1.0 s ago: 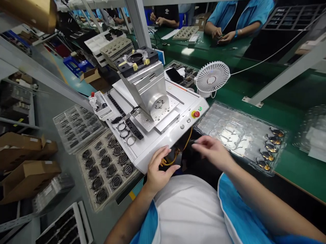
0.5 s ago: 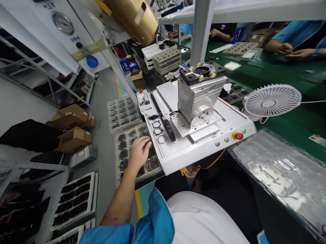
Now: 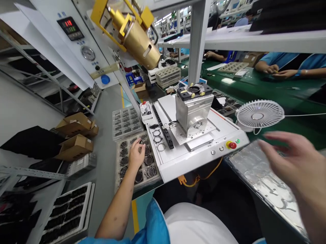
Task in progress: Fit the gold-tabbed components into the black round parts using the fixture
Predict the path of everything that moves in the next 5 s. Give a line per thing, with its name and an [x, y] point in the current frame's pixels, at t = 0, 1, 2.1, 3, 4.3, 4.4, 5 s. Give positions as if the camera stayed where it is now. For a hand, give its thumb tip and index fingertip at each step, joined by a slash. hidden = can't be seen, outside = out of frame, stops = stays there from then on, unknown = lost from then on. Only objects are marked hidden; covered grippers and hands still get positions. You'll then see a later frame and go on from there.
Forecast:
black round watch case: [194, 89] [222, 107] [233, 157] [201, 183] [202, 190] [202, 192] [197, 183]
black round watch case: [141, 142] [189, 88] stops
round gold-tabbed display: hidden hidden hidden outside [210, 168] [209, 173] [202, 164]
left hand: [143, 145]/[144, 149] [189, 94]/[184, 97] [197, 173]/[198, 167] [202, 188]/[200, 177] [201, 201]/[203, 169] [201, 205]/[203, 169] [197, 190]/[198, 165]

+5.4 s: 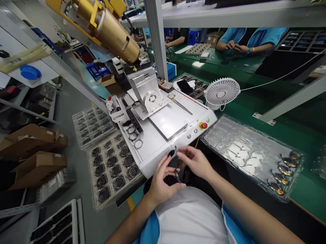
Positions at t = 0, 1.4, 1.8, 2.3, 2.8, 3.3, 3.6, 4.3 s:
black round watch case: [178, 176] [176, 168] [177, 170] [176, 169] [178, 168] [169, 160] [174, 165] [174, 162]
round gold-tabbed display: [172, 153] [178, 169] [178, 170] [177, 170] [178, 169] [169, 160] [174, 164] [174, 162]
left hand: [184, 186]/[171, 156] [178, 180]/[174, 160] [179, 181]/[173, 162] [178, 180]/[172, 161] [181, 178]/[174, 162] [172, 167]/[169, 154] [180, 172]/[172, 153] [178, 171]/[170, 151]
right hand: [178, 151]/[180, 150] [176, 169]/[185, 166] [177, 171]/[184, 164] [172, 168]/[182, 162] [174, 168]/[183, 169] [182, 123]/[189, 127] [183, 123]/[192, 128] [172, 162]/[180, 165]

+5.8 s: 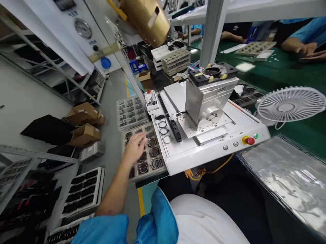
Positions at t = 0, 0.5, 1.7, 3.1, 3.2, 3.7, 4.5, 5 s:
white desk fan: [288, 106] [288, 106] [288, 106] [288, 106] [288, 106] [289, 105] [265, 94] [268, 93]
black round watch case: [212, 71] [212, 71] [271, 137] [214, 168] [208, 163] [197, 152] [197, 154] [197, 155]
black round watch case: hidden [128, 134] [217, 66] hidden hidden hidden hidden hidden
left hand: [145, 139]/[147, 136] [130, 136]/[129, 140] [229, 95]/[222, 72] [214, 175]/[211, 159] [210, 169]/[205, 154] [197, 158]/[198, 146] [198, 160]/[199, 148] [196, 161]/[198, 150]

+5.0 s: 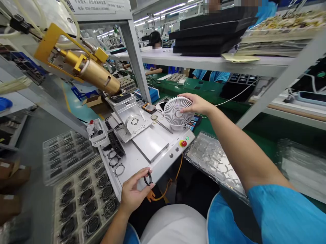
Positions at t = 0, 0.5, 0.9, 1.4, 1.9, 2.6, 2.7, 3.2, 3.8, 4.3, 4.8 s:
black round watch case: [148, 178] [147, 176] [145, 172] [145, 173] [147, 176] [149, 179] [149, 177] [149, 178] [148, 178] [170, 186] [167, 204]
round gold-tabbed display: hidden hidden hidden hidden hidden hidden hidden hidden hidden [261, 170] [230, 177]
left hand: [151, 184]/[147, 173] [150, 180]/[146, 169] [148, 179]/[144, 166] [148, 179]/[144, 167] [151, 181]/[147, 169] [152, 183]/[148, 171] [152, 183]/[149, 171] [153, 184]/[150, 171] [151, 183]/[148, 171] [169, 192]/[168, 180] [171, 211]/[167, 194]
right hand: [179, 113]/[176, 97] [234, 152]/[235, 149] [255, 168]/[258, 169] [183, 121]/[190, 102] [181, 118]/[189, 109] [185, 121]/[189, 108] [184, 121]/[185, 112] [182, 121]/[181, 114] [210, 133]/[210, 125] [266, 175]/[263, 171] unknown

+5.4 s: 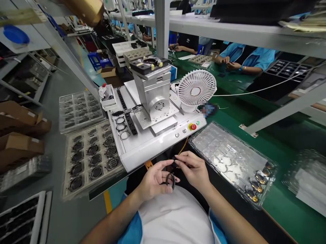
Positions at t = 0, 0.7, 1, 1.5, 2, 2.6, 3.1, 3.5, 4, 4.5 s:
black round watch case: [170, 181] [160, 176] [170, 182] [172, 187] [166, 172] [166, 171] [166, 172] [165, 172] [166, 174] [153, 162]
round gold-tabbed display: [174, 163] [162, 156] [167, 152] [175, 159] [178, 161] [167, 171] [166, 172] [165, 173] [167, 174] [153, 162]
left hand: [171, 192]/[173, 162] [161, 187]/[160, 154] [173, 192]/[166, 158] [176, 203]/[173, 169] [169, 186]/[167, 160] [166, 183]/[161, 163] [164, 184]/[159, 164] [164, 185]/[159, 164] [167, 188]/[160, 166] [154, 167]/[151, 157]
right hand: [178, 161]/[174, 159] [171, 118]/[179, 121] [169, 153]/[166, 154] [172, 159]/[173, 158] [174, 161]/[179, 163] [165, 172]/[176, 169] [163, 172]/[171, 164] [162, 173]/[170, 164] [162, 173]/[171, 175] [166, 133]/[172, 137]

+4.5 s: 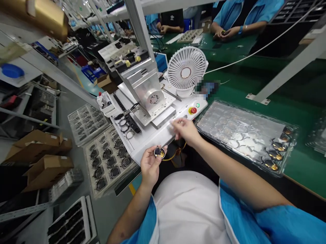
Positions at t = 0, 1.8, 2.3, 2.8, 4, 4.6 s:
black round watch case: [159, 152] [249, 135] hidden hidden hidden hidden
black round watch case: [130, 57] [130, 57] [130, 57] [130, 57] [202, 108] [196, 120]
black round watch case: hidden hidden hidden [90, 158] [124, 52] [123, 50]
round gold-tabbed display: [159, 152] [249, 135] hidden hidden hidden hidden
left hand: [161, 157]/[157, 149] [177, 162]/[173, 151] [138, 158]/[139, 155] [93, 160]/[97, 161] [129, 49]/[136, 65] [118, 90]/[124, 72]
right hand: [165, 124]/[174, 125] [246, 137]/[251, 142] unknown

